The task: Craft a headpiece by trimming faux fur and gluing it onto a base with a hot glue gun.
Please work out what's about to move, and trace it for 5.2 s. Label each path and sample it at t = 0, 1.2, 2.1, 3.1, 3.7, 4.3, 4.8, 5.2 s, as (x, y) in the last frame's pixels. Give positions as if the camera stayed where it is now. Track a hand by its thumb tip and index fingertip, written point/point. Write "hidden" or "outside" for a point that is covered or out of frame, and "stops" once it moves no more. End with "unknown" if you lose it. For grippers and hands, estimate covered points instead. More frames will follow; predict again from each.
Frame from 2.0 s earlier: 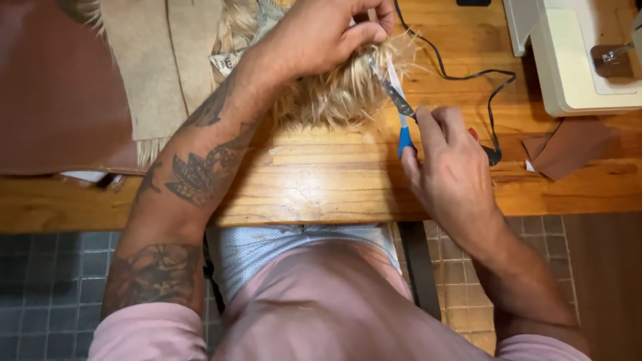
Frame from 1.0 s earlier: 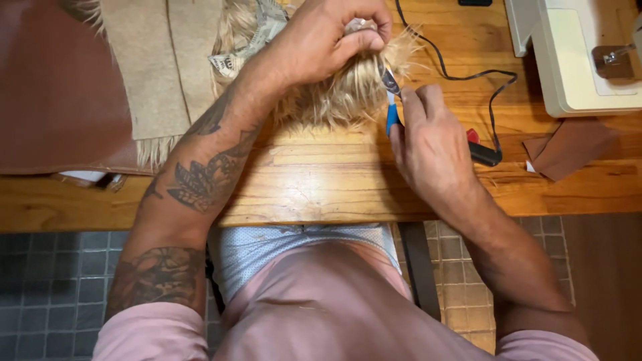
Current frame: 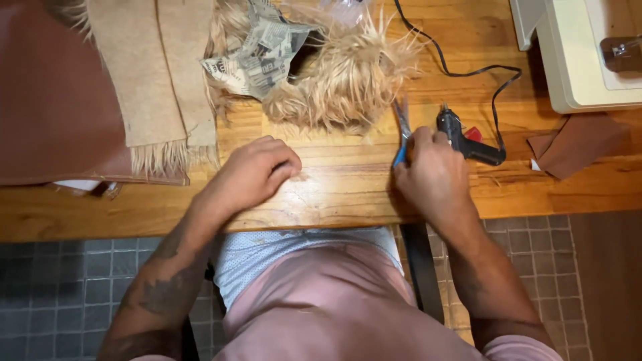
blue-handled scissors: (405, 136) (401, 136) (401, 136) (401, 136) (406, 139) (407, 192) (395, 164) (400, 124)
small triangular fur scrap: (299, 176) (283, 196) stops
left hand: (295, 171)/(294, 170) (375, 72)/(371, 57) (371, 52)/(366, 45) (382, 67)/(383, 67) (373, 80)/(370, 72) (360, 114)/(378, 49) (374, 59)/(383, 52) (364, 73)/(371, 50)
right hand: (403, 166)/(417, 147) (387, 64)/(393, 52) (392, 64)/(398, 56) (398, 74)/(399, 71) (407, 170)/(403, 147) (416, 219)/(413, 194) (399, 197)/(401, 163) (398, 161)/(409, 122)

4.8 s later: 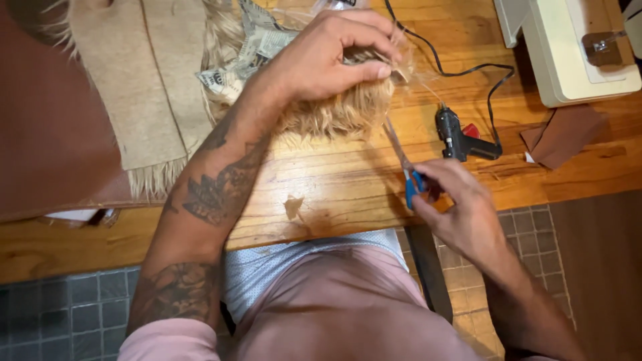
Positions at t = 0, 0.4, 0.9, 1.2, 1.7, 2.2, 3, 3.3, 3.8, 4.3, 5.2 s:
blue-handled scissors: (407, 168) (411, 129) (400, 102) (403, 100) (399, 92) (398, 88) (406, 142) (409, 146) (416, 153) stops
fur-covered newspaper headpiece: (306, 80) (304, 80) (301, 83) (302, 83) (304, 82) (305, 82) (297, 94) (297, 92) (294, 89) (278, 77) (268, 82)
left hand: (388, 68)/(398, 60) (378, 82)/(382, 58) (376, 85)/(378, 67) (380, 82)/(384, 72) (380, 85)/(384, 71) (383, 82)/(362, 86) (323, 132)/(361, 96) (322, 97)/(318, 79) (327, 135)/(320, 112) (303, 135)/(300, 124) (305, 131)/(298, 126)
right hand: (413, 200)/(413, 167) (410, 165)/(421, 127) (399, 139)/(413, 92) (407, 137)/(413, 97) (403, 131)/(407, 88) (409, 120)/(408, 86) (412, 163)/(424, 164) (349, 143)/(357, 112) (334, 136)/(327, 135) (329, 130)/(329, 115) (315, 147)/(325, 138)

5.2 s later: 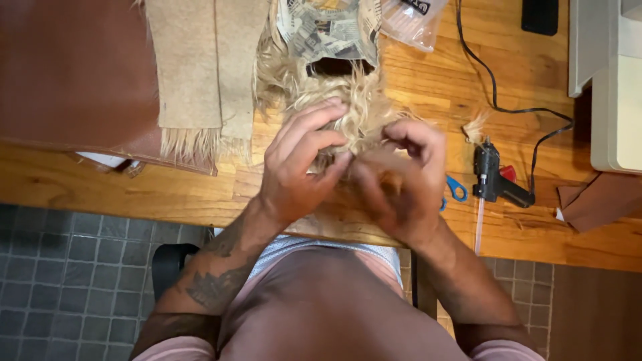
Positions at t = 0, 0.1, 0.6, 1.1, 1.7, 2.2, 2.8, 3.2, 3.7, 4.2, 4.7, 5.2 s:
fur-covered newspaper headpiece: (331, 85) (331, 87) (332, 93) (330, 99) (330, 96) (329, 97) (330, 93) (331, 96) (331, 95) (337, 94) (331, 95) (337, 99)
left hand: (356, 144)/(349, 137) (351, 143)/(350, 140) (355, 144)/(346, 145) (345, 145)/(340, 146) (344, 145)/(341, 146) (351, 150)/(344, 145) (355, 145)/(365, 138) (360, 152)/(373, 134) (349, 146)/(355, 135) (356, 120)/(353, 97) (383, 118)/(381, 117) (293, 130)/(297, 109)
right hand: (358, 161)/(371, 154) (354, 157)/(354, 142) (369, 147)/(374, 144) (368, 150)/(372, 152) (371, 144)/(372, 147) (362, 148)/(382, 141) (380, 139)/(381, 138) (381, 144)/(384, 145) (379, 140)/(381, 142) (385, 137)/(386, 139) (390, 136)/(391, 138) (389, 196)/(399, 179)

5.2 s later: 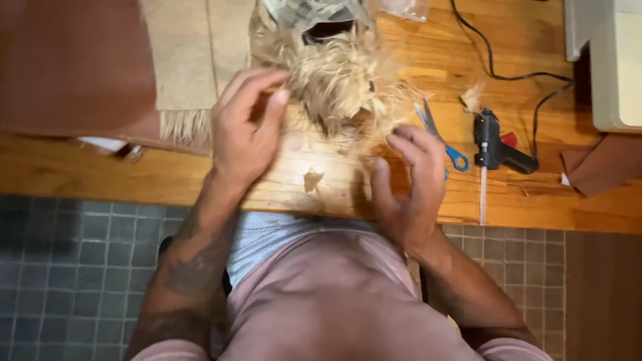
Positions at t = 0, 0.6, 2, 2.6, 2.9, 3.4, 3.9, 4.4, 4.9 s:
black hot glue gun: (494, 144) (502, 140) (459, 170) (539, 149) (507, 150) (463, 156) (458, 160) (429, 123) (422, 108)
fur-covered newspaper headpiece: (326, 60) (331, 55) (340, 49) (340, 49) (340, 49) (340, 49) (340, 49) (340, 53) (337, 57)
small tufted fur scrap: (471, 97) (471, 97) hidden hidden hidden (351, 120) (333, 145) stops
left hand: (284, 93)/(287, 75) (369, 104)/(369, 86) (387, 150)/(387, 143) (295, 176)/(317, 120) (277, 131)/(284, 110) (350, 137)/(356, 125) (262, 141)/(292, 101) (379, 84)/(400, 40) (376, 81)/(392, 28)
right hand: (384, 157)/(392, 137) (507, 159)/(511, 135) (453, 185)/(450, 182) (539, 165)/(513, 143) (491, 160)/(481, 154) (441, 166)/(442, 155) (438, 167)/(443, 151) (418, 136)/(415, 124) (408, 124)/(406, 117)

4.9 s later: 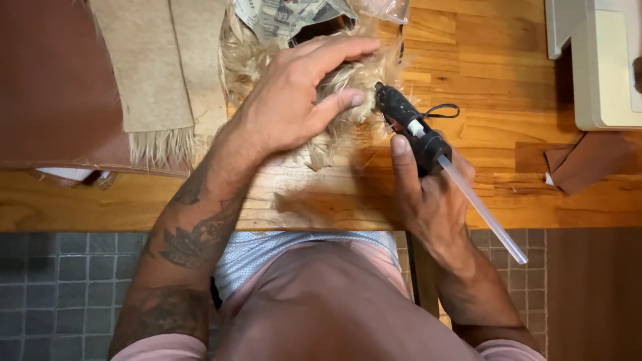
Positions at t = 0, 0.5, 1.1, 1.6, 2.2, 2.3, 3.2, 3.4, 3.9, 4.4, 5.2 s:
black hot glue gun: (411, 127) (418, 134) (418, 134) (415, 137) (417, 131) (417, 131) (420, 134) (418, 132) (419, 138) (417, 131) (412, 153)
left hand: (362, 96)/(377, 42) (367, 98)/(378, 34) (366, 97)/(379, 34) (366, 95)/(375, 32) (365, 96)/(375, 35) (364, 97)/(374, 33) (366, 95)/(376, 81) stops
right hand: (397, 142)/(395, 132) (404, 148)/(403, 136) (404, 150)/(410, 161) (400, 149)/(398, 138) (403, 145)/(403, 138) (400, 145)/(402, 140) (403, 146)/(408, 147) (402, 143)/(403, 129) (404, 148)/(403, 143) (403, 141)/(406, 137) (398, 161)/(400, 162)

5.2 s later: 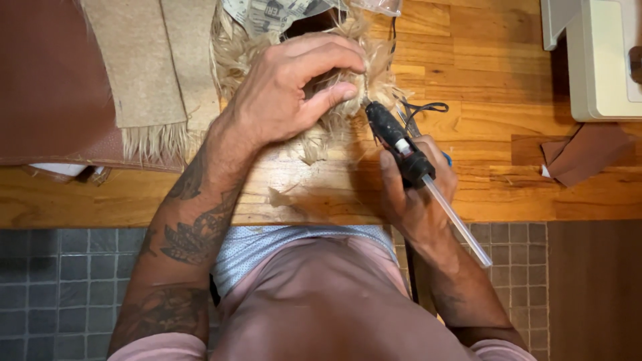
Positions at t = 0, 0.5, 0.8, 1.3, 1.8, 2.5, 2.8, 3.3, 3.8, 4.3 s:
black hot glue gun: (398, 143) (492, 146) (478, 139) (486, 156) stops
left hand: (361, 86)/(362, 68) (363, 93)/(357, 53) (363, 77)/(349, 31) (362, 84)/(356, 39) (356, 80)/(353, 33) (341, 70)/(341, 37) (351, 72)/(344, 29) (321, 34)/(341, 38) (303, 35)/(348, 55) (232, 70)/(258, 90)
right hand: (388, 153)/(390, 154) (489, 147)/(475, 163) (470, 172)/(500, 133) (375, 85)/(387, 74) (377, 77)/(376, 83) (330, 116)/(353, 94) (321, 126)/(354, 92) (357, 165)/(374, 162) (355, 163)/(381, 166) (405, 141)/(404, 139)

